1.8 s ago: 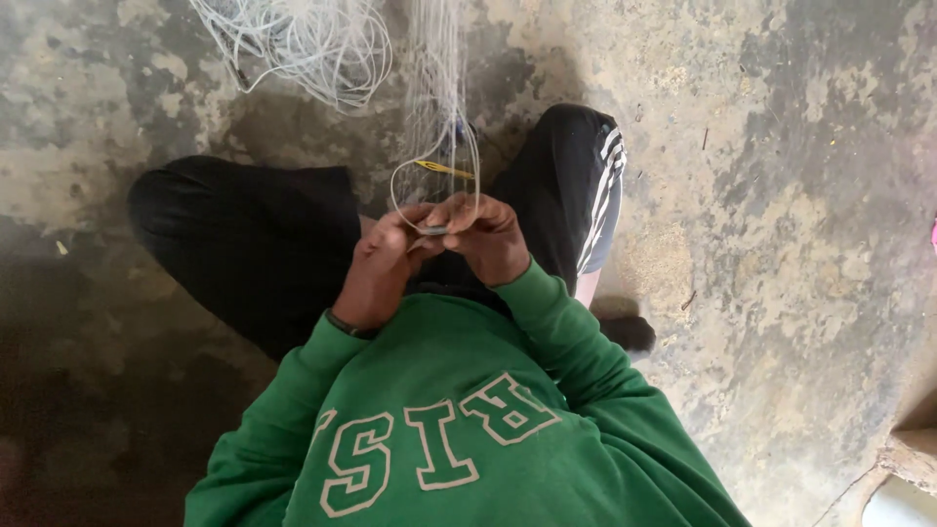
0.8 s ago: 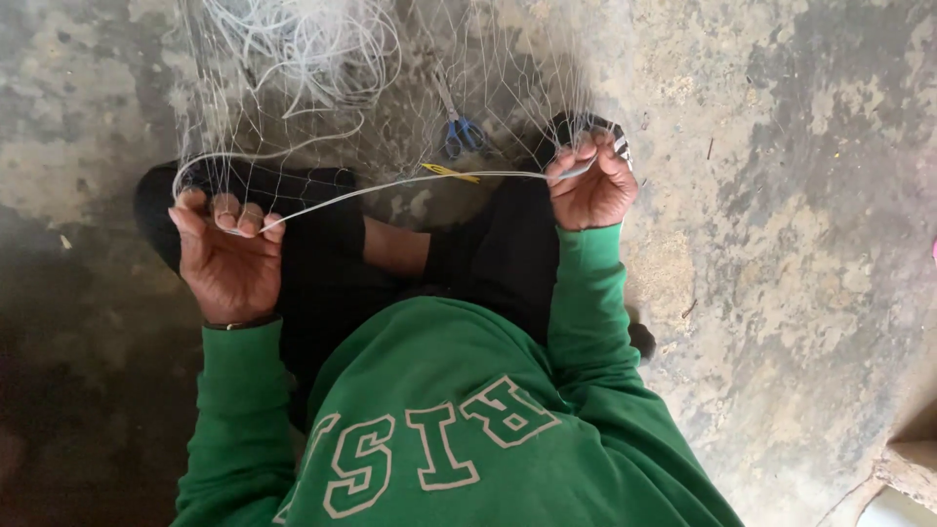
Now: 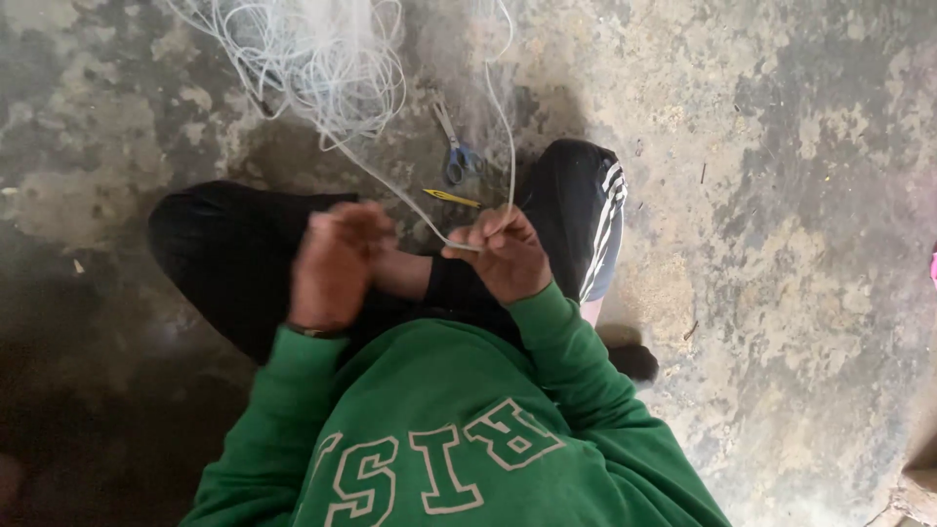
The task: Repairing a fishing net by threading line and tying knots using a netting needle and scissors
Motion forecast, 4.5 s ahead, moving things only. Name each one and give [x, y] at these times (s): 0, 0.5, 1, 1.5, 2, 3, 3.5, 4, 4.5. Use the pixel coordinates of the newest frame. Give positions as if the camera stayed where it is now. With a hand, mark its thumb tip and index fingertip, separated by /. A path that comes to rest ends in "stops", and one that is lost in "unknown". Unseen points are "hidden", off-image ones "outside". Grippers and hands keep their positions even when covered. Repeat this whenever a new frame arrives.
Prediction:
white fishing net with cord: [373, 88] [393, 114] [415, 116] [412, 116] [386, 93] [417, 106] [419, 110] [416, 124] [388, 124]
left hand: [320, 215]/[356, 209] [372, 245]/[371, 226] [411, 278]/[415, 278] [422, 263]/[448, 272] [352, 212]/[371, 218] [403, 283]/[421, 298] [407, 279]/[419, 301] [360, 270]/[386, 285] [326, 248]/[343, 266]
right hand: [492, 239]/[490, 233] [487, 242]/[483, 236] [583, 220]/[578, 214] [604, 216]/[599, 206] [622, 209]/[617, 203] [481, 143]/[478, 65] [479, 103]/[469, 104] [433, 213]/[427, 225] [492, 214]/[504, 150]

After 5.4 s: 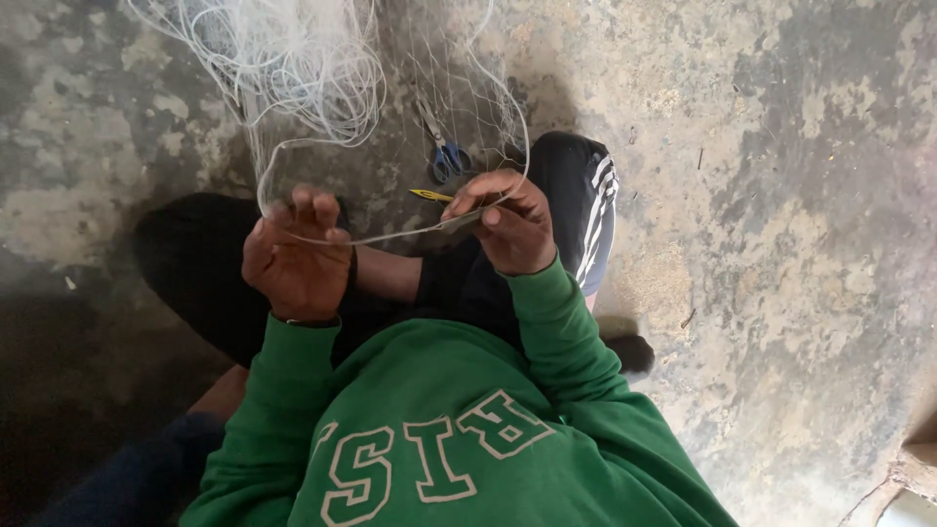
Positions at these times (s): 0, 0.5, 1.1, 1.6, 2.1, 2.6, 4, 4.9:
white fishing net with cord: [351, 95] [369, 72] [383, 112] [374, 89] [358, 94] [355, 99] [332, 143] [322, 152]
left hand: [265, 226]/[274, 221] [399, 196]/[421, 187] [396, 206]/[416, 209] [364, 186]/[382, 179] [341, 191]/[349, 177] [318, 197]/[323, 183] [327, 247]/[329, 232] [325, 252]/[325, 245]
right hand: [491, 215]/[474, 186] [457, 197]/[450, 177] [514, 163]/[475, 162] [508, 142]/[488, 145] [514, 143]/[477, 141] [514, 132]/[486, 140] [449, 203]/[436, 198] [373, 264]/[367, 262]

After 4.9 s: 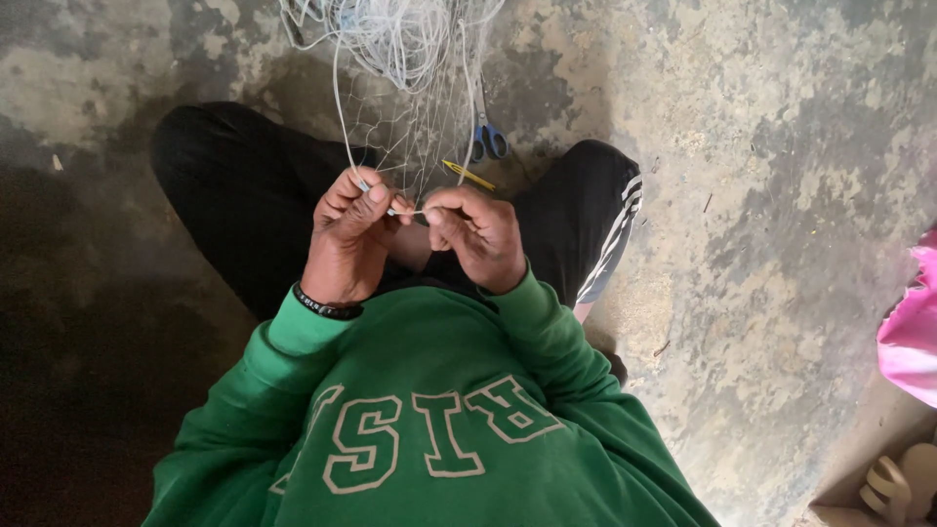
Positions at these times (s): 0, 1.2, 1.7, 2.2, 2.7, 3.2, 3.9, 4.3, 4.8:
white fishing net with cord: [410, 85] [403, 91] [362, 87] [350, 74] [351, 77] [372, 71] [373, 83] [370, 92] [376, 97]
blue-handled scissors: [483, 126] [483, 126] [483, 126] [482, 110] [486, 115] [501, 156] [476, 205] [469, 201] [477, 195]
left hand: [383, 187]/[381, 182] [381, 191]/[374, 186] [346, 174]/[334, 184] [317, 194]/[300, 170] [341, 215]/[327, 176] [376, 210]/[351, 178] [363, 206]/[365, 195] [360, 211]/[380, 203] [354, 213]/[372, 211]
right hand: [428, 211]/[420, 209] [415, 227]/[405, 224] [520, 143]/[515, 133] [477, 148]/[488, 119] [488, 145]/[500, 134] [487, 187]/[492, 155] [456, 224]/[486, 188] [458, 207]/[486, 182] [473, 201]/[498, 177]

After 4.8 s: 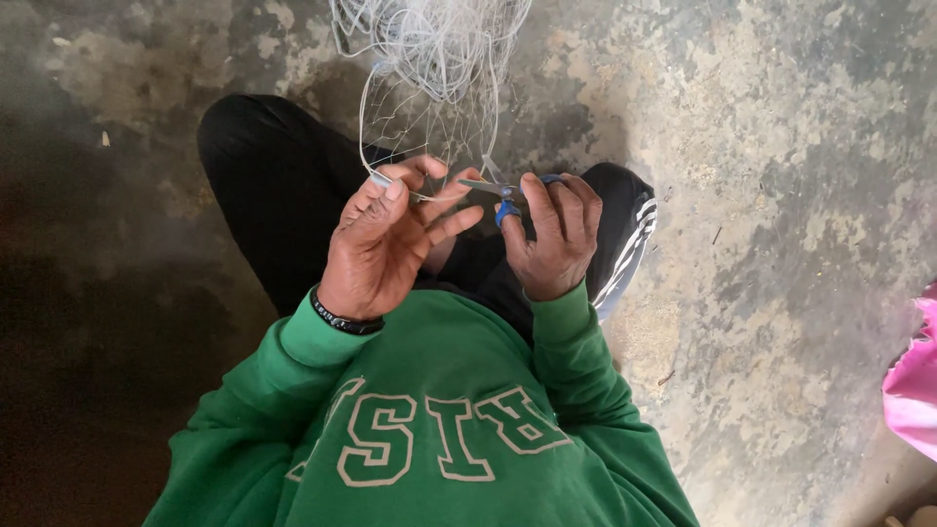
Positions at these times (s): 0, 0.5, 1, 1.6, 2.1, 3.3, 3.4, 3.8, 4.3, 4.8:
left hand: [398, 190]/[415, 190] [400, 186]/[421, 181] [397, 182]/[418, 180] [398, 177]/[418, 178] [401, 177]/[421, 177] [391, 170]/[416, 170] [393, 172]/[416, 171] [397, 174]/[419, 174] [397, 165]/[422, 168] [392, 166]/[417, 168]
right hand: [502, 199]/[528, 177] [507, 199]/[521, 174] [505, 204]/[522, 179] [512, 207]/[519, 179] [511, 207]/[518, 179] [515, 215]/[515, 188] stops

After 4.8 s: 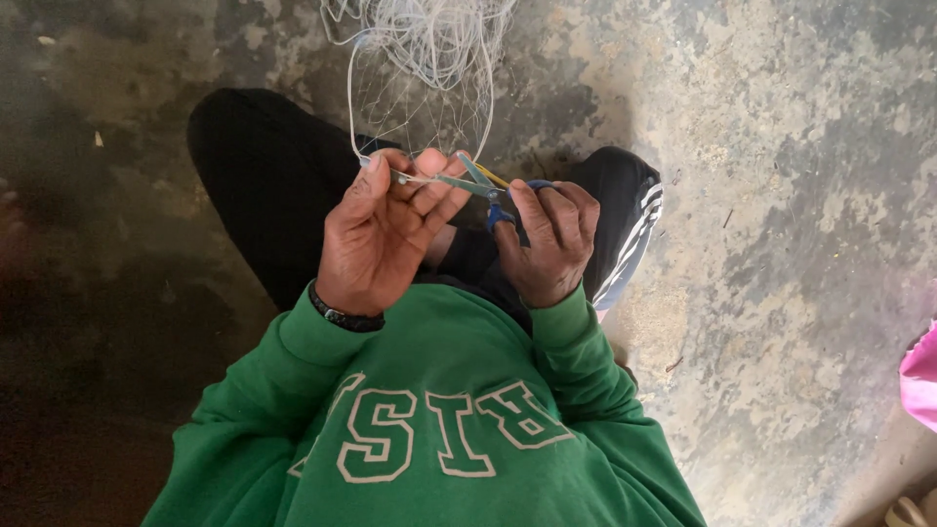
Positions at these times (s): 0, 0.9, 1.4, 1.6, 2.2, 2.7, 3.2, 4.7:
white fishing net with cord: [423, 81] [425, 81] [427, 82] [425, 83] [413, 44] [451, 56] [519, 95] [523, 108]
blue-handled scissors: [493, 195] [485, 195] [488, 201] [552, 192] [557, 181] [493, 160] [484, 147] [502, 188]
left hand: [378, 165]/[404, 167] [385, 169]/[412, 175] [385, 171]/[411, 180] [375, 161]/[402, 167] [303, 117]/[344, 131] [372, 146]/[403, 163] [453, 187]/[480, 206] [489, 218]/[495, 240]
right hand: [513, 205]/[514, 181] [498, 207]/[506, 181] [496, 213]/[505, 186] [522, 206]/[549, 189] [527, 217]/[566, 178] [488, 183]/[496, 172] [479, 182]/[475, 174] [576, 222]/[556, 219]

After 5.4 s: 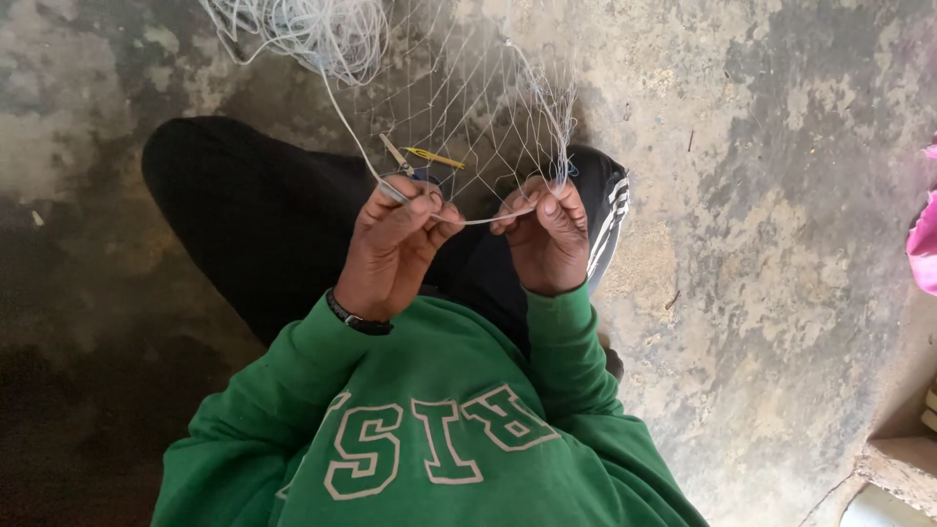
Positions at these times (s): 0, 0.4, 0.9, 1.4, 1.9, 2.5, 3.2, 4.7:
white fishing net with cord: [432, 95] [423, 101] [423, 104] [413, 102] [358, 94] [307, 84] [332, 68] [353, 88]
yellow netting needle: [435, 157] [435, 157] [435, 157] [435, 157] [435, 157] [414, 154] [492, 166] [435, 161]
left hand: [424, 205]/[419, 199] [433, 212]/[416, 200] [420, 216]/[405, 208] [407, 214]/[395, 206] [382, 208]/[361, 206] [336, 201]/[306, 204] [385, 180]/[361, 189] [411, 198]/[388, 199]
right hand: [548, 200]/[535, 202] [543, 200]/[530, 204] [532, 199]/[518, 205] [512, 201]/[494, 212] [497, 162]/[481, 157] [429, 162]/[424, 146] [491, 169]/[483, 162] [444, 170]/[428, 146]

